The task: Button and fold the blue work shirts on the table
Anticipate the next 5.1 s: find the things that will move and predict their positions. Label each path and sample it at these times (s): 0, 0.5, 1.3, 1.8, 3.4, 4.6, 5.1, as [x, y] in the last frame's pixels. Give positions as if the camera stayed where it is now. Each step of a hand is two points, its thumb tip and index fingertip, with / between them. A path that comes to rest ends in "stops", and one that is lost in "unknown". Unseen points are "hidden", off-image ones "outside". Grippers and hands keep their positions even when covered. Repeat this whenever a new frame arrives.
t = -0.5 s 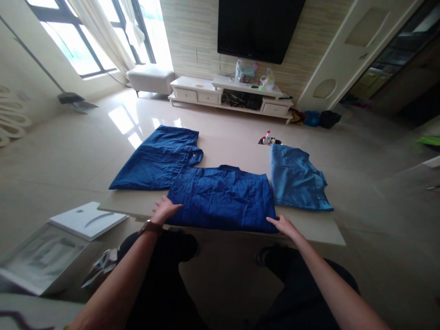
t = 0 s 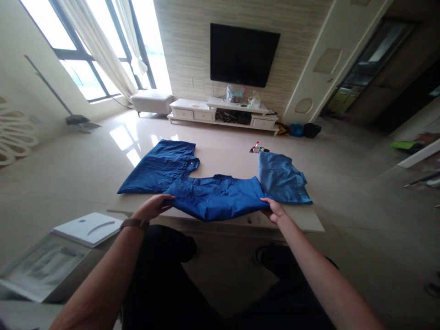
blue work shirt with reflective stripe: [217, 198] [251, 199] [280, 175] [276, 171] stops
blue work shirt with reflective stripe: [161, 168] [161, 168] [161, 168] [159, 168] [268, 237] [229, 218] [232, 204]
right hand: [260, 200]/[262, 199] [316, 185]/[318, 184] [267, 198]/[268, 201] [260, 218]/[263, 218] unknown

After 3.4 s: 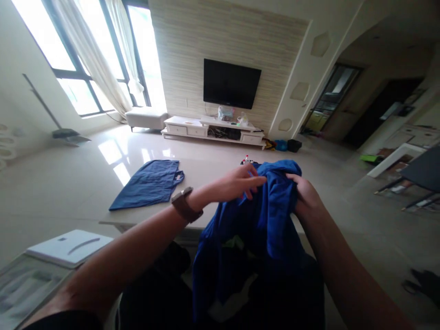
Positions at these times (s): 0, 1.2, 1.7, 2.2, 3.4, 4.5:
blue work shirt with reflective stripe: [254, 225] [224, 213] [226, 206] [234, 109] [219, 195] [219, 199]
left hand: [261, 182]/[255, 177] [156, 189]/[153, 186] [177, 129]/[174, 133] [164, 88]/[168, 86] [174, 220]/[179, 220] [185, 226]/[190, 228]

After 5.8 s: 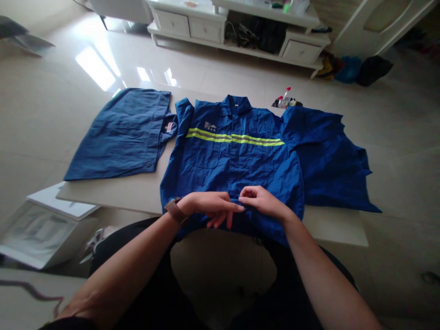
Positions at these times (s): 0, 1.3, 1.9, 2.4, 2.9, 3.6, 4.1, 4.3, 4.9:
left hand: [247, 210]/[228, 230] [250, 206]/[238, 211] [248, 205]/[241, 208] [261, 276]/[258, 292] [232, 207]/[229, 214] [225, 205]/[226, 209] [229, 206]/[230, 207] [230, 209]/[230, 210] [229, 213]/[230, 208]
right hand: [237, 201]/[240, 202] [245, 200]/[245, 192] [243, 205]/[242, 196] [257, 209]/[250, 204] [246, 208]/[232, 204] [238, 207]/[233, 201] [232, 208]/[234, 200] [239, 208]/[236, 197] [237, 210]/[237, 213]

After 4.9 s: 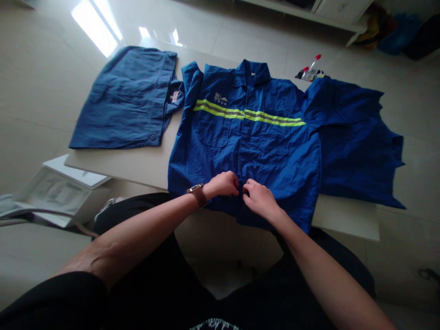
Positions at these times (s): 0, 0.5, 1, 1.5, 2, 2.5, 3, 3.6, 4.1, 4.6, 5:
left hand: [235, 195]/[237, 191] [242, 189]/[244, 188] [241, 189]/[243, 188] [234, 193]/[235, 190] [247, 172]/[238, 169] [242, 167]/[242, 170] [244, 172]/[244, 176] [239, 169]/[245, 164] [241, 171]/[247, 170] [242, 172]/[246, 174] [245, 177]/[251, 180]
right hand: [244, 193]/[243, 195] [250, 189]/[253, 190] [248, 186]/[249, 187] [266, 176]/[272, 179] [258, 184]/[272, 188] [257, 170]/[262, 176] [261, 164]/[263, 163] [252, 170]/[249, 172] [251, 169]/[247, 169] [250, 167]/[247, 169] [256, 165]/[254, 167]

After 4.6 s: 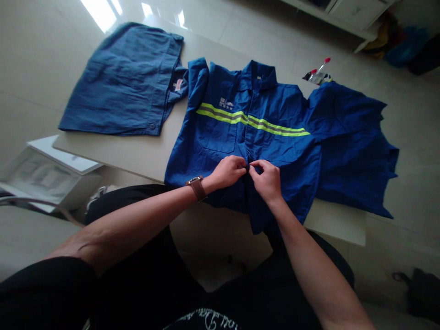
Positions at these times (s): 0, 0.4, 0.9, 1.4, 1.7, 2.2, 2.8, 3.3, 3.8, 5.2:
blue work shirt with reflective stripe: [246, 148] [249, 152] [246, 155] [240, 156] [243, 153] [245, 155] [246, 156] [243, 166] [244, 169] [241, 177]
left hand: [242, 170]/[247, 173] [245, 176]/[251, 179] [244, 191]/[241, 190] [239, 164]/[239, 166] [243, 167]/[244, 170] [243, 169]/[242, 174] [243, 170]/[247, 170] [243, 194]/[234, 191] [242, 167]/[242, 167] [239, 161]/[237, 159]
right hand: [251, 166]/[248, 168] [257, 164]/[254, 167] [260, 169]/[265, 176] [255, 180]/[267, 191] [251, 165]/[259, 169] [267, 162]/[266, 164] [264, 163]/[265, 164] [251, 170]/[249, 170] [259, 173]/[255, 171] [261, 187]/[254, 181]

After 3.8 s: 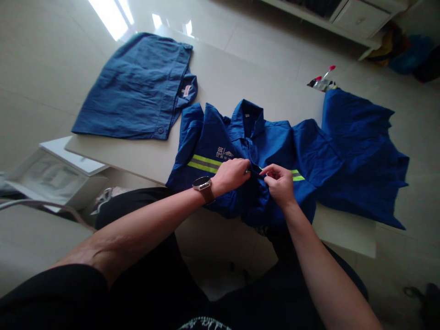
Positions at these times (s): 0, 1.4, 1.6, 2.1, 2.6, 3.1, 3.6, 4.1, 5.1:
blue work shirt with reflective stripe: [250, 174] [247, 182] [248, 184] [250, 185] [251, 190] [248, 186] [248, 185] [256, 202] [264, 231]
left hand: [248, 173]/[248, 172] [245, 166]/[243, 164] [245, 166]/[245, 167] [247, 168]/[249, 172] [248, 180]/[252, 185] [201, 145]/[213, 135] [195, 156]/[203, 147] [143, 155]/[142, 136] [166, 181]/[173, 174]
right hand: [265, 179]/[261, 177] [268, 193]/[261, 187] [257, 178]/[262, 165] [258, 170]/[256, 172] [269, 164]/[268, 166] [296, 163]/[297, 157] [323, 172]/[333, 165] [363, 245]/[382, 246] [399, 270]/[385, 259]

